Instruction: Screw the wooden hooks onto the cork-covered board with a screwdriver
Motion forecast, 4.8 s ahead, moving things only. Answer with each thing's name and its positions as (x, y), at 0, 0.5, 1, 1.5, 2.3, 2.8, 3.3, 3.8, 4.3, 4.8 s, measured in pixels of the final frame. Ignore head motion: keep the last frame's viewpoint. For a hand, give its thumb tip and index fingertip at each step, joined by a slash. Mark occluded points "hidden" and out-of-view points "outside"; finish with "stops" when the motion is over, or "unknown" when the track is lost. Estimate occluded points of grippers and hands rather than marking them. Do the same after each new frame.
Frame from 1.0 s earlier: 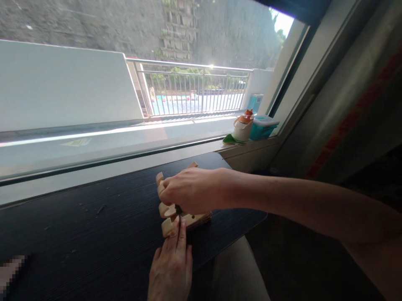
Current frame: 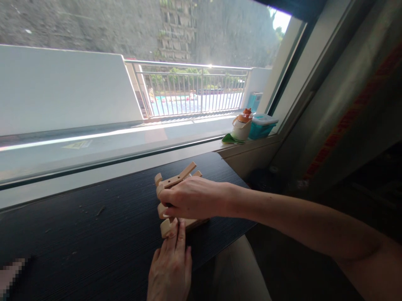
right hand: (166, 213)/(170, 207) (167, 205)/(171, 206) (173, 211)/(176, 209) (174, 207)/(174, 205) (176, 208)/(178, 210) (176, 209)/(178, 210) (173, 207)/(176, 207) (172, 200)/(182, 203) (175, 205)/(179, 208) (179, 208)/(179, 213)

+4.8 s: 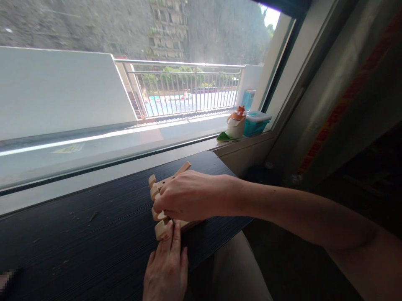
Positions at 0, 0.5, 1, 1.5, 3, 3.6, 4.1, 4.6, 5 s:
right hand: (170, 210)/(171, 214) (162, 215)/(170, 212) (160, 205)/(170, 204) (163, 208)/(171, 207) (164, 214)/(167, 212) (161, 213)/(167, 211) (163, 214)/(167, 214) (166, 215)/(166, 220) (161, 214)/(167, 211)

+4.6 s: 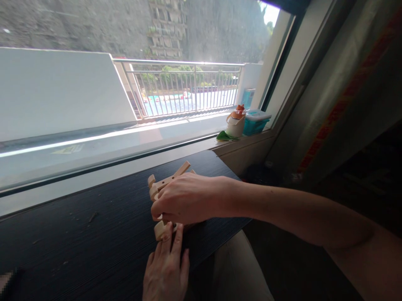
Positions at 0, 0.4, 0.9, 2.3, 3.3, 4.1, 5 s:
left hand: (179, 247)/(180, 225) (179, 247)/(180, 224) (180, 247)/(180, 226) (180, 248)/(181, 223) (171, 229)/(179, 211) stops
right hand: (165, 216)/(165, 221) (160, 214)/(167, 211) (158, 217)/(166, 216) (161, 213)/(164, 212) (148, 204)/(146, 198) (167, 200)/(161, 199) (156, 203)/(161, 200)

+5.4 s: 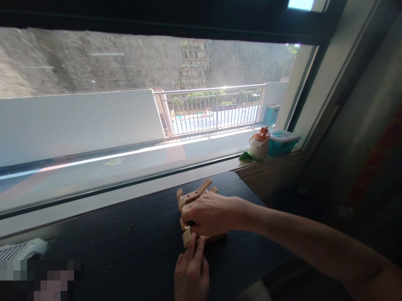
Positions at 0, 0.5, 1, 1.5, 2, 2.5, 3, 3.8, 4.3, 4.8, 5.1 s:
small dark screwdriver: (192, 224) (192, 215) (195, 217) (196, 220) (194, 215) (195, 215) (195, 218) (199, 232) (200, 230) (200, 229) (194, 219)
right hand: (192, 228)/(188, 228) (191, 219)/(192, 217) (196, 220)/(193, 220) (197, 221)/(197, 222) (191, 220)/(190, 213) (194, 222)/(196, 217) (193, 219)/(196, 219) (196, 224)/(194, 226) (192, 219)/(196, 217) (192, 217)/(196, 219) (193, 222)/(194, 219)

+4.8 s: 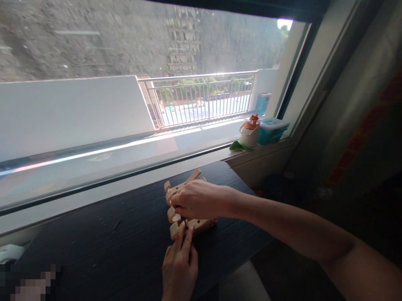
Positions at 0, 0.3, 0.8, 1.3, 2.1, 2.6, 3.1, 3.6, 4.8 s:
small dark screwdriver: (185, 222) (179, 211) (185, 221) (180, 212) hidden hidden hidden hidden hidden

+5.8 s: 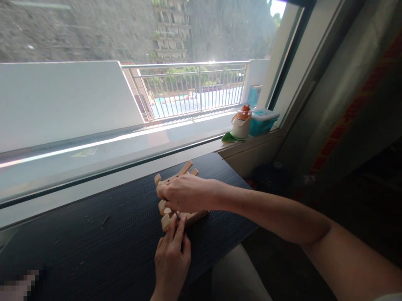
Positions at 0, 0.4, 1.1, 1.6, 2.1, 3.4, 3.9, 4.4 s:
right hand: (167, 205)/(167, 200) (169, 208)/(170, 209) (168, 207)/(168, 206) (165, 206)/(169, 201) (166, 204)/(170, 202) (169, 208)/(170, 207) (170, 207)/(171, 206) (162, 204)/(166, 201)

